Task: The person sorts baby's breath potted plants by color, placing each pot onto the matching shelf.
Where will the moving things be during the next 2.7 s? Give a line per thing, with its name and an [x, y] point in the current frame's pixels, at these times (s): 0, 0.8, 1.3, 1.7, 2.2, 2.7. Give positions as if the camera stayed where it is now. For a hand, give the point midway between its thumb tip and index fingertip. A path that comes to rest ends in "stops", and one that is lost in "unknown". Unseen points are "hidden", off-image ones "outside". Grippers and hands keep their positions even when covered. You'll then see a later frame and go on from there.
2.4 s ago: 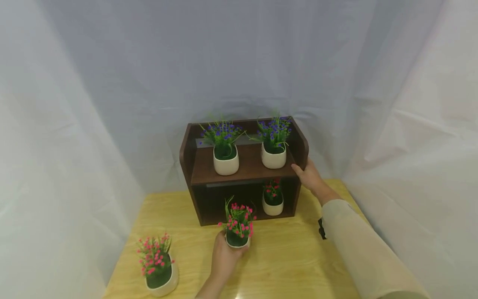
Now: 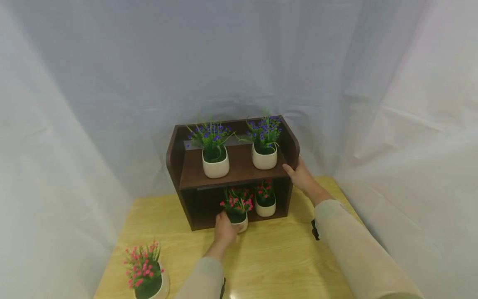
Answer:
left hand: [228, 215] [227, 210] [227, 209] [225, 208] [228, 219] [220, 241]

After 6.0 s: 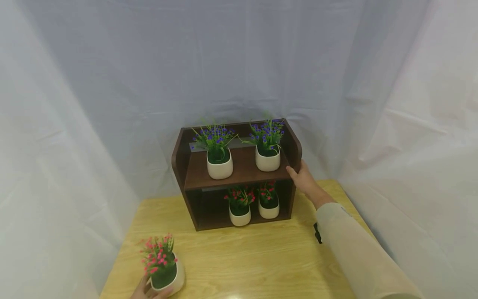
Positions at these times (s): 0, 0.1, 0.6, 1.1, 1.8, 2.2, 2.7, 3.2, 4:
pink baby's breath in white pot: [164, 268] [168, 267] [189, 254] [205, 238] [214, 229] [214, 228] [214, 217] [214, 212] [212, 208]
left hand: [158, 273] [162, 271] [182, 260] [196, 245] [206, 235] [206, 233] [207, 222] [209, 216] [204, 211]

